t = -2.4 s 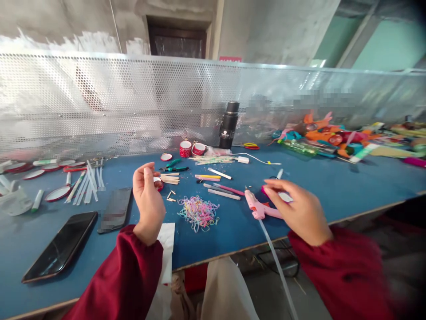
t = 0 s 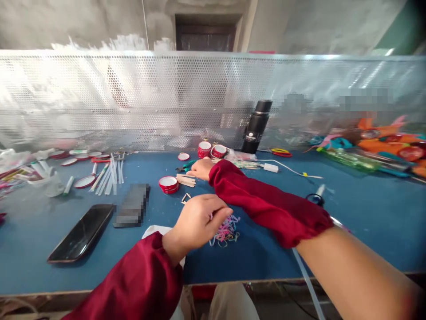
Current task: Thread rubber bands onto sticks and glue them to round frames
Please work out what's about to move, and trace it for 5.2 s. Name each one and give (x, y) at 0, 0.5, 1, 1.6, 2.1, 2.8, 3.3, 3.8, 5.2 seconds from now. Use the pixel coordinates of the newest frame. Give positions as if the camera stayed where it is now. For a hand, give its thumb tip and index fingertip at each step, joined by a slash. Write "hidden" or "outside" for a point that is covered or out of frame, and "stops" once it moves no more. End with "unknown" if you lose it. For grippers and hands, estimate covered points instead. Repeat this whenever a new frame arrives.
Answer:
round red-rimmed white frame: (168, 181) (165, 182) (193, 172) (195, 217) (205, 244) (220, 242) (231, 237) (227, 245) (237, 251)
left hand: (231, 209)/(226, 221) (227, 206)/(234, 210) (215, 188)/(219, 189) (211, 189)/(212, 184) (205, 181)/(222, 189) (213, 197)/(206, 195) (206, 196)/(212, 189) (209, 195)/(207, 195) (218, 202)/(212, 199)
right hand: (188, 174)/(195, 176) (177, 183)/(175, 180) (209, 171)/(208, 172) (223, 278)/(223, 289) (206, 221)/(221, 201) (205, 210)/(221, 193) (212, 209)/(229, 192) (205, 215)/(224, 193) (223, 210)/(219, 220)

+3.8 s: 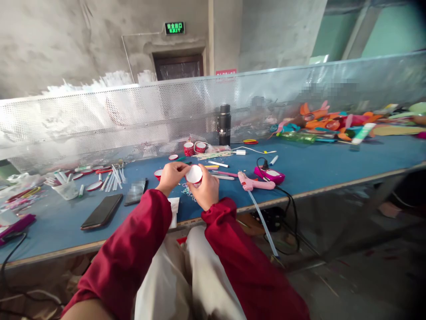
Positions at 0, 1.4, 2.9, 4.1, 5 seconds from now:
round red-rimmed white frame: (194, 174) (195, 168) (183, 167) (178, 171) (178, 177)
left hand: (190, 167)/(190, 170) (194, 167)/(193, 170) (178, 164)/(178, 156) (177, 163)/(180, 165) (182, 170)/(181, 172)
right hand: (190, 182)/(199, 164) (199, 173)/(198, 181) (200, 182)/(200, 177) (203, 180)/(199, 178) (251, 196)/(251, 199)

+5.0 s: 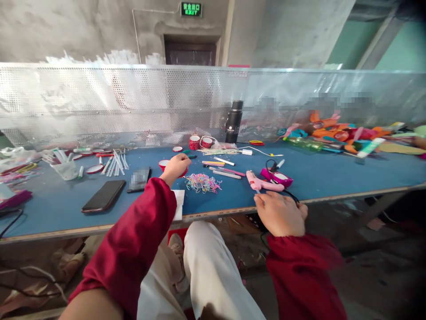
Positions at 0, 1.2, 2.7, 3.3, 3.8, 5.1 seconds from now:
round red-rimmed white frame: (184, 169) hidden hidden (183, 165) (192, 167) (196, 171)
left hand: (190, 162)/(189, 165) (194, 169)/(192, 172) (195, 169)/(194, 169) (188, 149)/(185, 162) (198, 165)/(196, 161) (202, 165)/(197, 165)
right hand: (259, 197)/(258, 199) (206, 171)/(202, 170) (201, 167)/(201, 171) (193, 173)/(199, 154) (190, 178)/(195, 160) (192, 182)/(199, 166)

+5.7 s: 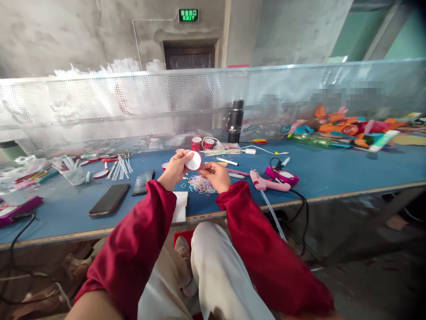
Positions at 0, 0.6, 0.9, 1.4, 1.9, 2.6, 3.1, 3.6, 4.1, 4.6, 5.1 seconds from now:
round red-rimmed white frame: (193, 161) (196, 166) (198, 169) (198, 173) (199, 172) (196, 163) (194, 167) (193, 168) (195, 168) (198, 171) (199, 174)
left hand: (195, 154)/(192, 155) (200, 160)/(196, 159) (200, 160)/(200, 159) (202, 162)/(202, 164) (201, 162)/(201, 164) (198, 159)/(196, 155) (198, 160)/(198, 159) (197, 160)/(198, 160) (198, 160)/(197, 158) (201, 163)/(201, 162) (203, 163)/(200, 164)
right hand: (199, 170)/(202, 170) (202, 165)/(203, 170) (204, 169)/(205, 168) (203, 168)/(206, 170) (207, 167)/(207, 170) (204, 167)/(202, 157) (196, 176)/(196, 160) (197, 176)/(196, 161) (201, 169)/(200, 162) (205, 169)/(206, 169) (205, 168)/(207, 171)

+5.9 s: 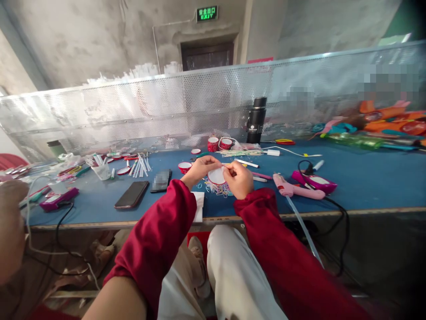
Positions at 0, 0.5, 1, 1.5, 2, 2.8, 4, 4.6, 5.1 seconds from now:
round red-rimmed white frame: (217, 175) (217, 169) (211, 163) (211, 166) (213, 168) (216, 170) (215, 170) (217, 171) (216, 165)
small rubber band: hidden hidden (219, 178) (223, 167) (223, 167) (221, 166) hidden hidden hidden
left hand: (223, 165)/(218, 165) (223, 164)/(219, 167) (213, 159)/(212, 157) (210, 163)/(211, 156) (210, 168)/(212, 162) (220, 170)/(218, 171) (215, 169)/(217, 160) (218, 171)/(219, 161) (218, 163)/(215, 155)
right hand: (225, 168)/(226, 172) (228, 164)/(226, 168) (220, 179)/(219, 180) (223, 170)/(221, 165) (225, 169)/(223, 169) (222, 169)/(222, 172) (209, 184)/(222, 158) (209, 186)/(220, 163) (217, 171)/(223, 168)

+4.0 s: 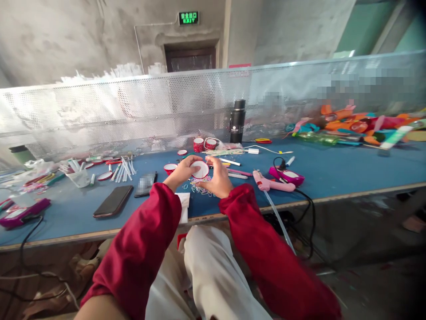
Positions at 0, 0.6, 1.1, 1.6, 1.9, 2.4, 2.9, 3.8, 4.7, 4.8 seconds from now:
right hand: (194, 184)/(205, 157) (195, 186)/(204, 163) (201, 171)/(207, 168) (211, 163)/(210, 163) (208, 166)/(208, 167) (207, 170)/(208, 171) stops

